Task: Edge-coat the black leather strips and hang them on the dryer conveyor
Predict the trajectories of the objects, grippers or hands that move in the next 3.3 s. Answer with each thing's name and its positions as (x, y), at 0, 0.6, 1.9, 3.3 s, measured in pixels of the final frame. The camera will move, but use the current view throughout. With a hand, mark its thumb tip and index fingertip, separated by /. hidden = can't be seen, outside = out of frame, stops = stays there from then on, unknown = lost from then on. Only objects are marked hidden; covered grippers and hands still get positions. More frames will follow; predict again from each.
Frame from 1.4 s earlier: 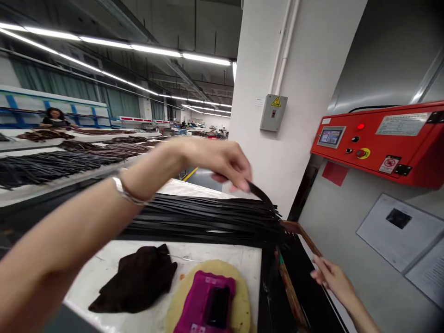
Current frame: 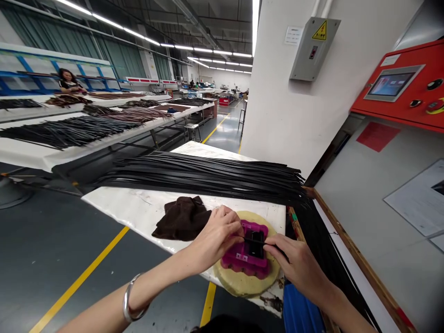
black leather strip: (257, 242) (258, 241) (272, 241) (262, 243)
left hand: (243, 237)/(240, 240) (245, 236)/(242, 241) (266, 246)/(264, 249) (202, 220)/(202, 214)
right hand: (268, 246)/(264, 248) (270, 246)/(266, 248) (298, 234)/(290, 245) (272, 248)/(266, 249)

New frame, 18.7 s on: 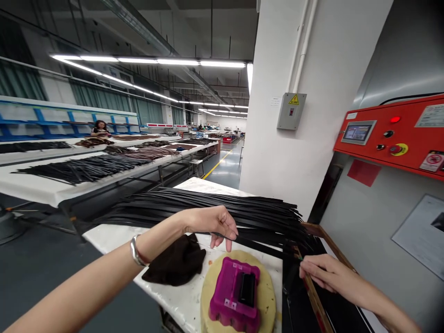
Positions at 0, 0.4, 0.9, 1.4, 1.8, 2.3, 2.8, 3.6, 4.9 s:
black leather strip: (272, 251) (261, 273) (251, 283) (248, 287) (250, 285) (261, 291) (263, 279) (266, 261) (254, 289)
left hand: (244, 242)/(235, 247) (248, 268)/(244, 273) (235, 273)/(233, 282) (233, 275)/(230, 286) (234, 275)/(231, 283) (245, 281)/(242, 291) (251, 283)/(249, 290) (247, 259)/(251, 263) (200, 295)/(209, 279)
right hand: (298, 262)/(299, 280) (270, 273)/(277, 295) (264, 285)/(257, 291) (262, 292)/(256, 296) (263, 291)/(258, 295) (275, 294)/(272, 305) (275, 272)/(279, 283) (276, 268)/(276, 276) (263, 292)/(259, 297)

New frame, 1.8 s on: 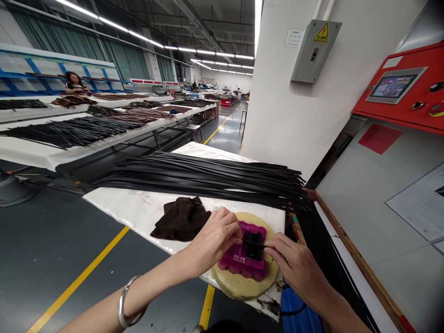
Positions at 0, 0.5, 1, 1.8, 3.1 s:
black leather strip: (257, 244) (268, 250) (271, 240) (276, 225) (260, 247)
left hand: (241, 236)/(238, 243) (252, 242)/(249, 250) (258, 243)/(256, 249) (256, 224)/(260, 227) (206, 252)/(215, 240)
right hand: (269, 249)/(263, 252) (281, 252)/(276, 260) (284, 234)/(287, 244) (288, 232)/(284, 238) (269, 250)/(265, 253)

